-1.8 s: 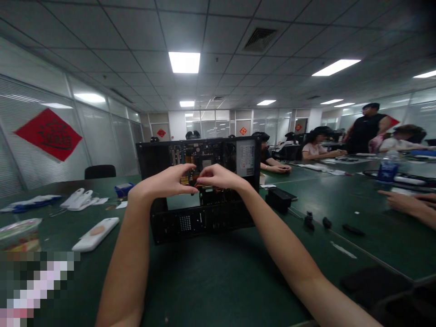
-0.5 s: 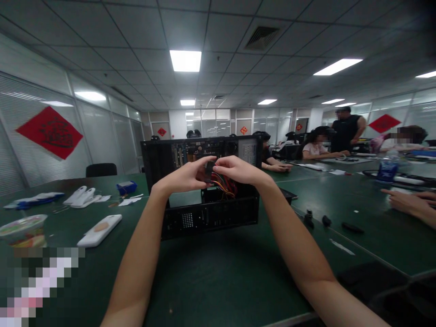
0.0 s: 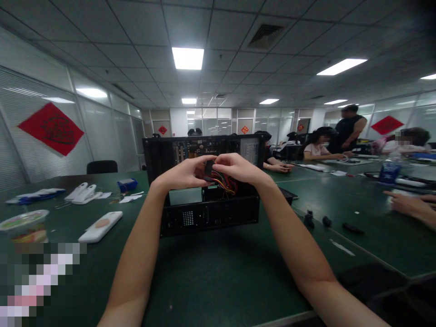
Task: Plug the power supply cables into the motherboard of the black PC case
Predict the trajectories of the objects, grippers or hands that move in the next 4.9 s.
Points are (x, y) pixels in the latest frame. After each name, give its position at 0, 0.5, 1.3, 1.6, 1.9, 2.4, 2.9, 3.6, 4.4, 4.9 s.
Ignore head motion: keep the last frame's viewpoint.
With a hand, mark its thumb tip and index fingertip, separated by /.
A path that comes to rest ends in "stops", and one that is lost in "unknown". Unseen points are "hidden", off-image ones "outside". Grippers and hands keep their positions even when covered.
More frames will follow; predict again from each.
multicolored power cable bundle with connector: (218, 178) (216, 177) (214, 179) (214, 179) (216, 178) (215, 179) (217, 178) (218, 169) (210, 188) (209, 190)
left hand: (212, 185)/(220, 161) (209, 180)/(216, 154) (204, 178)/(215, 158) (205, 178)/(215, 160) (206, 178)/(217, 158) (206, 179)/(215, 162) (209, 173)/(214, 148) (209, 160)/(210, 156) (207, 181)/(208, 178) (205, 186)/(207, 184)
right hand: (211, 167)/(213, 171) (210, 168)/(209, 162) (206, 172)/(200, 160) (208, 173)/(200, 162) (209, 171)/(202, 160) (209, 175)/(201, 163) (211, 168)/(203, 153) (215, 155)/(210, 149) (218, 183)/(218, 181) (217, 191)/(218, 189)

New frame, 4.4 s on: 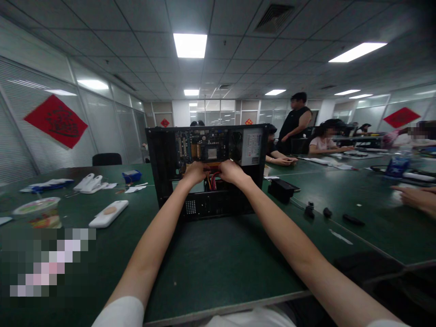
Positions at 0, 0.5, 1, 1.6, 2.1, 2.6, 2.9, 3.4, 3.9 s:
left hand: (209, 172)/(210, 170) (207, 178)/(209, 176) (206, 178)/(209, 177) stops
right hand: (220, 174)/(220, 173) (218, 182)/(219, 181) (217, 184)/(217, 182) (218, 180)/(216, 179) (213, 177)/(211, 175) (214, 179)/(212, 176) (214, 177)/(211, 174) (213, 178)/(210, 174) (220, 176)/(218, 176)

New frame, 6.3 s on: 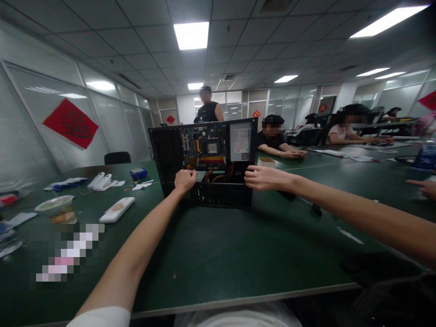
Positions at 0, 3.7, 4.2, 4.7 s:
black PC case: (204, 165) hidden (186, 185) (207, 169)

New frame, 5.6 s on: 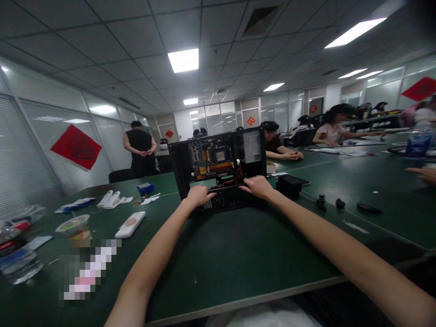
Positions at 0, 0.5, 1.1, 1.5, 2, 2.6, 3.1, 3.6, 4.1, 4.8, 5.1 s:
black PC case: (219, 171) (216, 176) (214, 179) stops
multicolored power cable bundle with connector: (230, 181) (230, 181) (218, 184) (213, 189) (213, 184) (216, 178) (226, 178) (225, 181) (225, 183) (224, 182) (223, 179)
left hand: (217, 193)/(206, 195) (212, 201)/(202, 204) (211, 188)/(212, 180) (212, 197)/(212, 196) (218, 179)/(212, 187) (214, 182)/(215, 173) (219, 181)/(222, 165) (218, 182)/(225, 166) (220, 182)/(222, 169) (217, 182)/(219, 168) (217, 176)/(217, 162)
right hand: (240, 186)/(247, 184) (240, 192)/(247, 190) (219, 191)/(217, 187) (213, 191)/(218, 194) (213, 188)/(210, 185) (216, 175)/(220, 177) (216, 175)/(223, 179) (217, 175)/(223, 180) (213, 176)/(219, 181) (212, 178)/(215, 181) (213, 173)/(215, 173)

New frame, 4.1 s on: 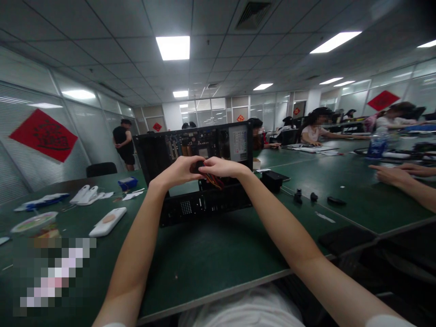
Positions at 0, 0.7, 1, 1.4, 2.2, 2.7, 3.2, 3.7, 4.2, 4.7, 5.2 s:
multicolored power cable bundle with connector: (208, 177) (207, 178) (207, 174) (208, 160) (205, 177) stops
left hand: (204, 177)/(207, 164) (202, 177)/(204, 163) (202, 171)/(203, 157) (201, 156)/(201, 152) (200, 173)/(202, 171) (200, 177)/(203, 179) (200, 177)/(201, 178) (199, 176)/(201, 176) (202, 180)/(201, 183) stops
right hand: (197, 171)/(204, 176) (196, 173)/(199, 176) (198, 168)/(200, 168) (205, 148)/(205, 156) (211, 173)/(211, 171) (212, 180)/(213, 178) (212, 182)/(214, 180) (211, 178)/(209, 176) (208, 177)/(206, 174) stops

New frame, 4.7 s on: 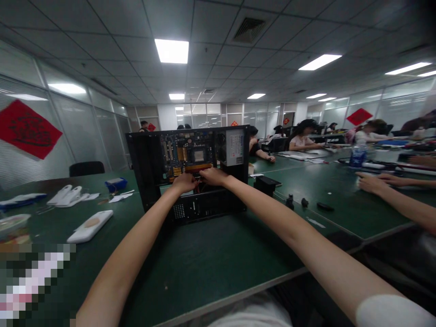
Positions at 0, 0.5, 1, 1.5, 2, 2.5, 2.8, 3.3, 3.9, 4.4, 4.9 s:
left hand: (197, 182)/(195, 185) (197, 182)/(195, 185) (197, 182)/(195, 185) (197, 178)/(197, 178) (196, 179)/(197, 179) (196, 179)/(197, 180) (196, 179)/(197, 180) (196, 178)/(196, 180) (210, 192)/(202, 194) (204, 192)/(198, 194) (186, 173)/(187, 186)
right hand: (203, 180)/(201, 176) (203, 180)/(202, 175) (203, 179)/(202, 174) (203, 180)/(203, 174) (207, 178)/(205, 178) (207, 179)/(205, 178) (207, 178)/(205, 178) (208, 177)/(206, 179) (229, 182)/(229, 183) (240, 183)/(241, 185) (228, 194)/(232, 194)

